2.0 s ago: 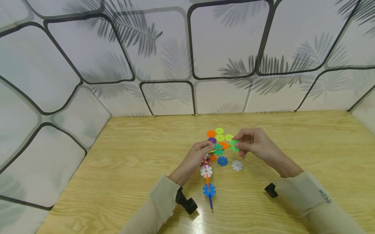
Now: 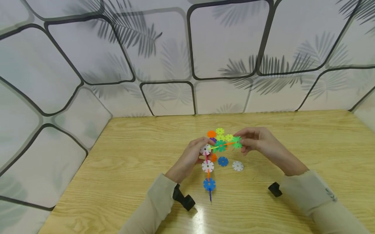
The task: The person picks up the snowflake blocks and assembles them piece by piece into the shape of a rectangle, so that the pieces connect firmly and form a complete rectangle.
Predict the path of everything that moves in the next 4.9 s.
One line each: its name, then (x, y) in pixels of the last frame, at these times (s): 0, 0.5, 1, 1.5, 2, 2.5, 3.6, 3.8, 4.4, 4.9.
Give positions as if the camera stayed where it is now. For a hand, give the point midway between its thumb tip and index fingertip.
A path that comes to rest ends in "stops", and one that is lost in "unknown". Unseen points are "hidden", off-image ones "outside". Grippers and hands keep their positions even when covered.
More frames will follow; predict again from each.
multicolored snowflake block chain: (220, 146) (221, 146) (219, 148) (217, 149) (218, 153) (212, 161) (206, 164) (206, 164) (206, 170) (209, 172)
light green snowflake block: (237, 142) (237, 142) (234, 142) (232, 141) (229, 141) (221, 146) (209, 147) (210, 148) (210, 152) (212, 152)
white snowflake block: (238, 166) (238, 166) (238, 166) (238, 166) (238, 166) (238, 166) (238, 167) (239, 167) (227, 154) (219, 153)
left hand: (212, 142) (212, 143) (214, 146) (214, 147) (216, 149) (216, 149) (208, 153) (209, 152) (208, 156) (209, 156)
right hand: (237, 139) (237, 138) (235, 138) (233, 137) (227, 136) (220, 141) (237, 167) (237, 166) (227, 155) (219, 156)

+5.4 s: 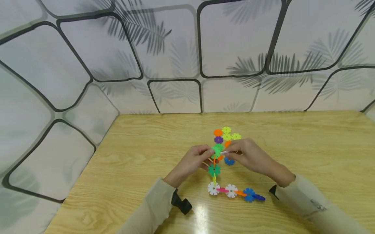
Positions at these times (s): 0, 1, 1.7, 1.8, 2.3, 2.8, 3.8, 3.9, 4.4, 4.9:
multicolored snowflake block chain: (214, 170) (215, 170) (211, 168) (209, 167) (207, 165) (206, 165) (205, 164) (206, 165) (208, 166) (209, 169)
light green snowflake block: (217, 150) (217, 150) (212, 150) (210, 149) (208, 148) (207, 148) (207, 148) (207, 148) (208, 149) (209, 152)
white snowflake block: (225, 153) (223, 151) (219, 150) (217, 149) (215, 148) (214, 148) (213, 147) (213, 148) (215, 149) (217, 152)
blue snowflake block: (229, 161) (229, 161) (229, 161) (229, 161) (229, 161) (229, 161) (229, 161) (229, 159) (231, 159) (229, 152)
left hand: (215, 154) (216, 154) (211, 151) (209, 151) (207, 149) (206, 149) (206, 148) (206, 148) (207, 150) (209, 149)
right hand: (224, 157) (223, 154) (222, 153) (224, 150) (227, 150) (228, 154) (228, 160) (229, 160) (231, 157) (229, 151)

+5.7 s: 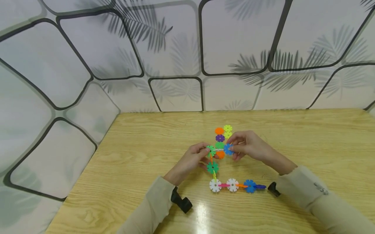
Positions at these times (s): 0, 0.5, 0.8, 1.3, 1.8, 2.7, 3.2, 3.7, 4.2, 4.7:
multicolored snowflake block chain: (213, 168) (214, 169) (215, 171) (211, 169) (207, 165) (203, 163) (203, 163) (204, 164) (202, 166) (201, 166)
light green snowflake block: (211, 151) (211, 152) (212, 153) (209, 151) (205, 149) (203, 147) (203, 146) (204, 148) stops
white snowflake block: (219, 150) (218, 151) (219, 153) (216, 150) (212, 147) (211, 145) (210, 145) (211, 146) (211, 151) (210, 151)
blue snowflake block: (229, 150) (227, 150) (227, 151) (224, 149) (220, 147) (218, 146) (218, 146) (218, 147) (218, 150) (218, 151)
orange snowflake block: (220, 155) (220, 155) (220, 155) (220, 155) (220, 155) (220, 155) (223, 157) (227, 159) (232, 157) (230, 151)
left hand: (212, 150) (214, 152) (213, 153) (210, 151) (207, 147) (204, 145) (205, 144) (205, 146) (206, 146) (208, 149)
right hand: (228, 147) (226, 148) (226, 150) (224, 144) (225, 147) (226, 157) (224, 158) (226, 160) (229, 155) (231, 153)

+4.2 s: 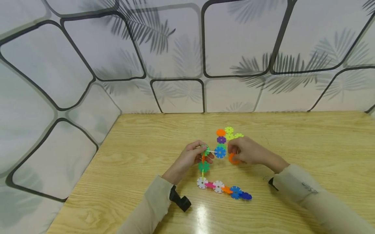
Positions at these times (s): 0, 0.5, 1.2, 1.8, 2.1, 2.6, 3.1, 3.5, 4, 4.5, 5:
orange snowflake block: (234, 159) (232, 153) (228, 151) stops
left hand: (208, 148) (210, 150) (214, 151) stops
right hand: (230, 157) (232, 155) (228, 154) (226, 156) (226, 156) (225, 155) (237, 145) (244, 140) (244, 137) (239, 137) (240, 138)

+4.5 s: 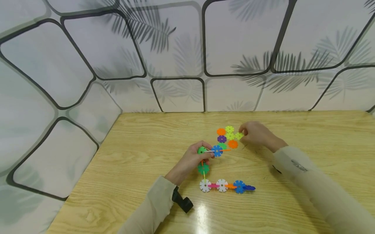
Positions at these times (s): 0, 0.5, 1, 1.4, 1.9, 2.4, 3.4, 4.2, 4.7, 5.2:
yellow snowflake block: (239, 136) (241, 135) (242, 138) (241, 140) (237, 146) (236, 149) (234, 148) stops
right hand: (239, 136) (241, 137) (242, 137) (240, 138) (236, 144) (235, 146) (233, 147) (231, 148) (230, 146) (237, 137)

